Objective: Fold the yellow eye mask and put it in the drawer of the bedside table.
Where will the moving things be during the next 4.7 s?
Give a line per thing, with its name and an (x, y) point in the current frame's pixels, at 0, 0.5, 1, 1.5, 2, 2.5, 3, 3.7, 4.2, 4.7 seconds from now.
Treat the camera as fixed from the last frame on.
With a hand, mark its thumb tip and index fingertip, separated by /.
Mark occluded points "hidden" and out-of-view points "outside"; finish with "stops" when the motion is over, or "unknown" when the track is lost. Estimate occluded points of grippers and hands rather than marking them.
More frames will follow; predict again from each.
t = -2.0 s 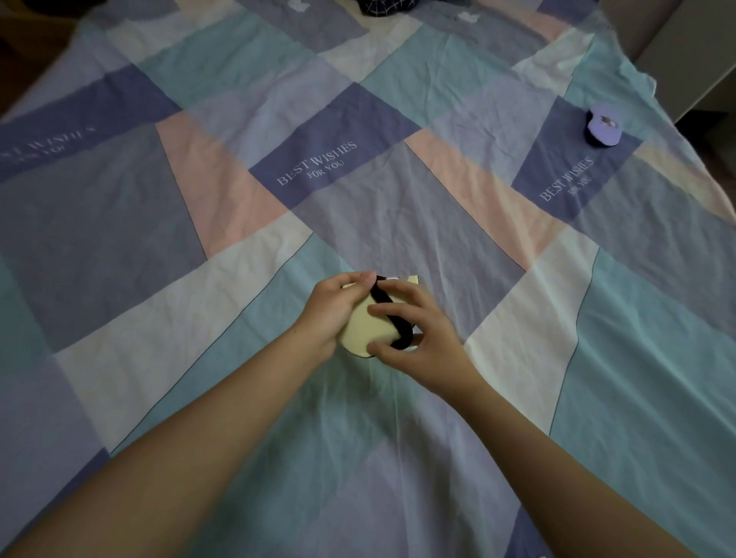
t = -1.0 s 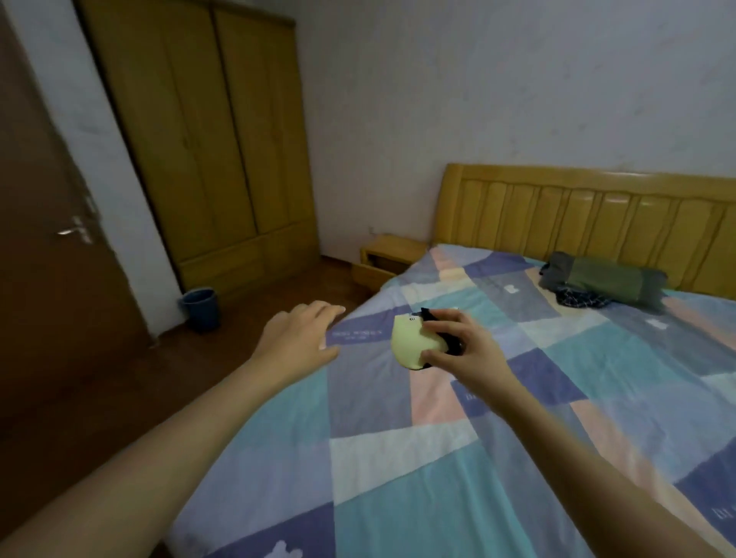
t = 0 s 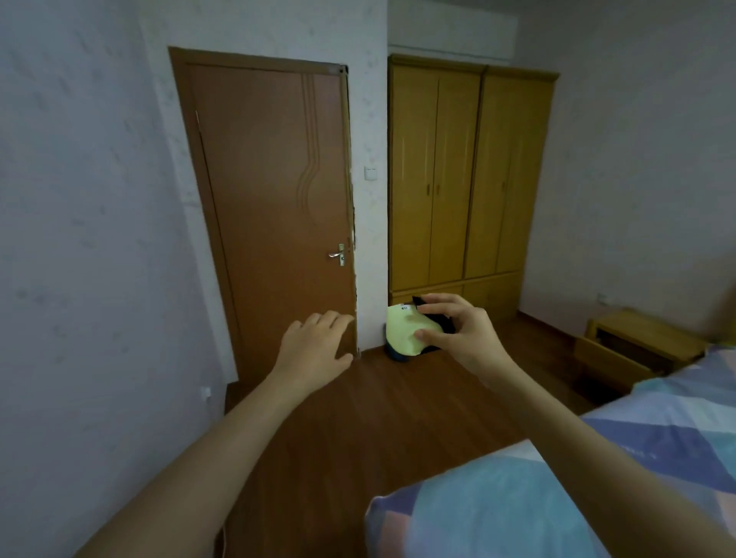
yellow eye mask with black strap: (414, 328) (344, 265) (358, 241) (410, 222) (473, 222) (543, 227) (586, 242) (611, 317) (606, 344) (599, 353)
left hand: (354, 349)/(351, 308) (308, 283)/(308, 259) (335, 254)/(338, 240) (400, 234)/(405, 222) (473, 239)/(482, 229) (539, 243)/(547, 236) (577, 257)/(584, 253) (609, 323)/(615, 319) (606, 346)/(609, 345) (596, 351)/(600, 350)
right hand: (416, 333)/(416, 307) (345, 268)/(345, 254) (363, 246)/(364, 238) (417, 229)/(419, 223) (488, 236)/(492, 230) (557, 242)/(560, 236) (592, 255)/(595, 250) (613, 325)/(614, 317) (609, 347)/(607, 343) (598, 352)/(599, 351)

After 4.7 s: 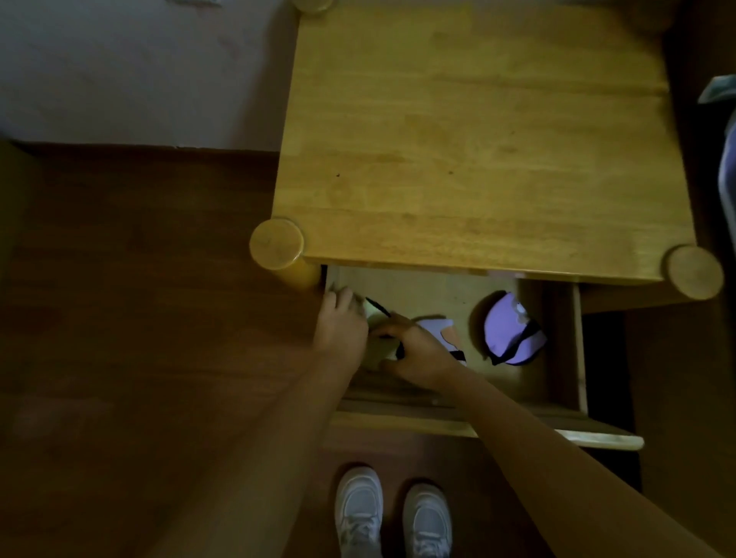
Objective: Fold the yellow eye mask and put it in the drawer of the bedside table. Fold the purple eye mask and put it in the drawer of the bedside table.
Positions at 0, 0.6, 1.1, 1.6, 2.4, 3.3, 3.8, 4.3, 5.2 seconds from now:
yellow eye mask with black strap: (373, 336) (371, 354) (381, 366) outside hidden hidden hidden hidden hidden
left hand: (357, 325)/(355, 295) (363, 338)/(356, 305) (403, 330)/(398, 286) outside unknown
right hand: (383, 362)/(370, 333) (429, 365)/(409, 326) (429, 349)/(425, 305) outside unknown

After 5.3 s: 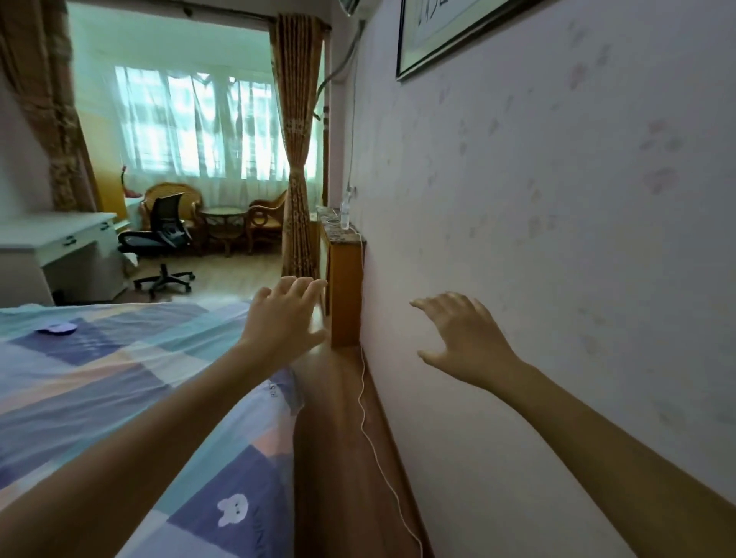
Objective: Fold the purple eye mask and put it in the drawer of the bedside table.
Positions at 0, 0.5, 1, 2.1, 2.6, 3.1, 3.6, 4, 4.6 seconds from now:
left hand: (333, 327)/(326, 273) (341, 273)/(333, 243) (281, 245)/(272, 224) (280, 205)/(271, 192) (266, 199)/(260, 189) (238, 200)/(228, 191) (194, 198)/(183, 191) (160, 208)/(148, 204) (122, 238)/(111, 238)
right hand: (419, 347)/(411, 297) (386, 267)/(381, 239) (318, 236)/(311, 219) (298, 202)/(294, 192) (284, 195)/(279, 186) (257, 194)/(251, 186) (210, 189)/(203, 182) (164, 197)/(153, 191) (114, 227)/(103, 226)

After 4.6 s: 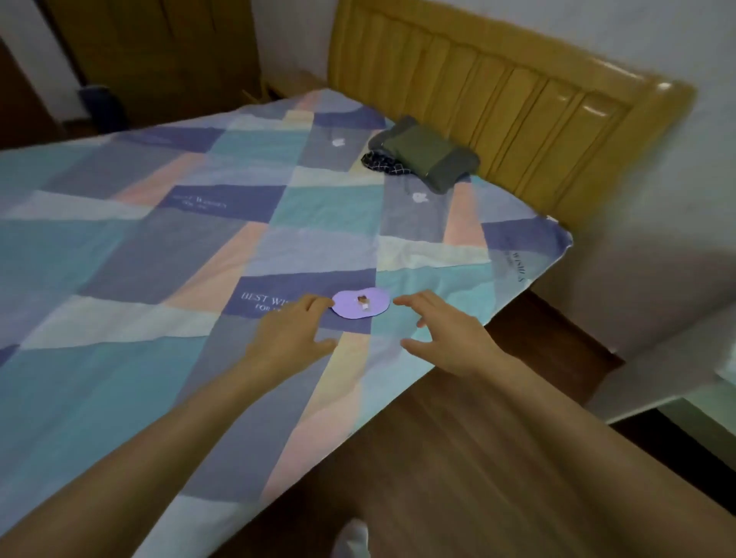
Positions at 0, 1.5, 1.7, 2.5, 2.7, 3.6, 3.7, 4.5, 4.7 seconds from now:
purple eye mask with cartoon print and black strap: (361, 303) (363, 307) (362, 302) (363, 282) (355, 281) (342, 273) (341, 274) (362, 282) (368, 284)
left hand: (336, 336)/(329, 299) (361, 297)/(358, 299) (362, 283)/(358, 280) (363, 280)/(358, 280) (358, 279)/(350, 280) (348, 274)/(333, 274) (346, 277)/(329, 278) (367, 284)/(355, 280) (371, 287)/(363, 281)
right hand: (401, 337)/(395, 298) (368, 311)/(368, 298) (365, 299)/(364, 291) (373, 282)/(369, 286) (369, 300)/(368, 299) (382, 294)/(384, 304) (384, 285)/(389, 293) (383, 281)/(385, 275) (378, 282)/(379, 269)

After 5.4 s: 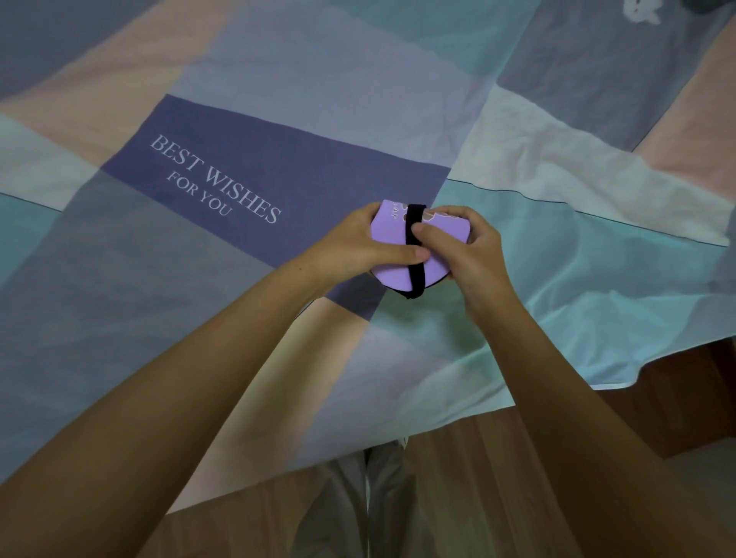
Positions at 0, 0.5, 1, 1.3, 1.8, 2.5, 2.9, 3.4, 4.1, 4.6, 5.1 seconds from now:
purple eye mask with cartoon print and black strap: (416, 244) (403, 228) (415, 190) outside hidden hidden hidden hidden hidden hidden hidden
left hand: (426, 247)/(421, 214) (398, 201)/(398, 207) (366, 153)/(375, 169) outside unknown
right hand: (417, 226)/(430, 217) (404, 242)/(408, 199) (407, 219)/(412, 175) (453, 14)/outside unknown

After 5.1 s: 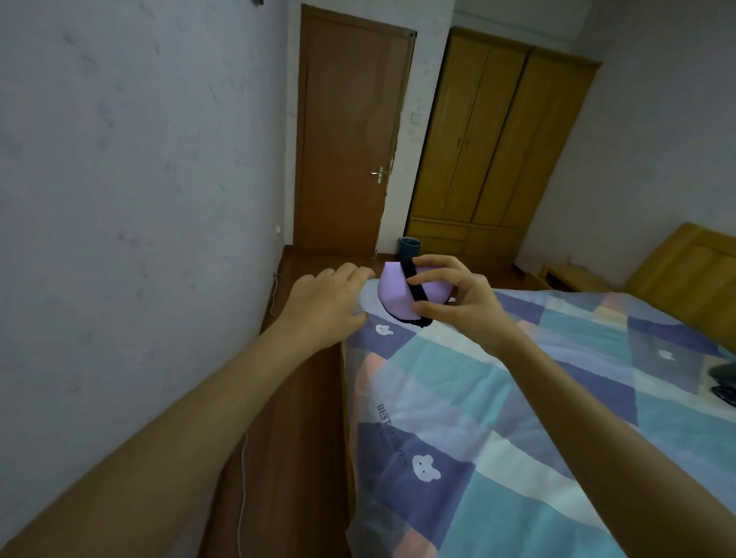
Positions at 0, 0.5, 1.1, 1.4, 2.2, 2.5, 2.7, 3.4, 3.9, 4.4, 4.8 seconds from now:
purple eye mask with cartoon print and black strap: (413, 290) (378, 217) (332, 167) (341, 153) (366, 145) (396, 149) (415, 153) (476, 169) (525, 188) (549, 224) (555, 252)
left hand: (373, 300)/(375, 257) (347, 221)/(349, 196) (312, 172)/(314, 158) (322, 161)/(325, 149) (353, 148)/(357, 140) (385, 154)/(390, 147) (405, 156)/(410, 150) (470, 172)/(477, 167) (519, 191)/(527, 188) (540, 226)/(547, 226) (551, 252)/(556, 254)
right hand: (414, 308)/(410, 285) (377, 228)/(374, 216) (331, 174)/(329, 167) (340, 160)/(339, 154) (364, 149)/(364, 145) (394, 153)/(394, 149) (413, 157)/(413, 153) (473, 172)/(476, 169) (522, 191)/(524, 187) (546, 224)/(549, 224) (553, 252)/(555, 252)

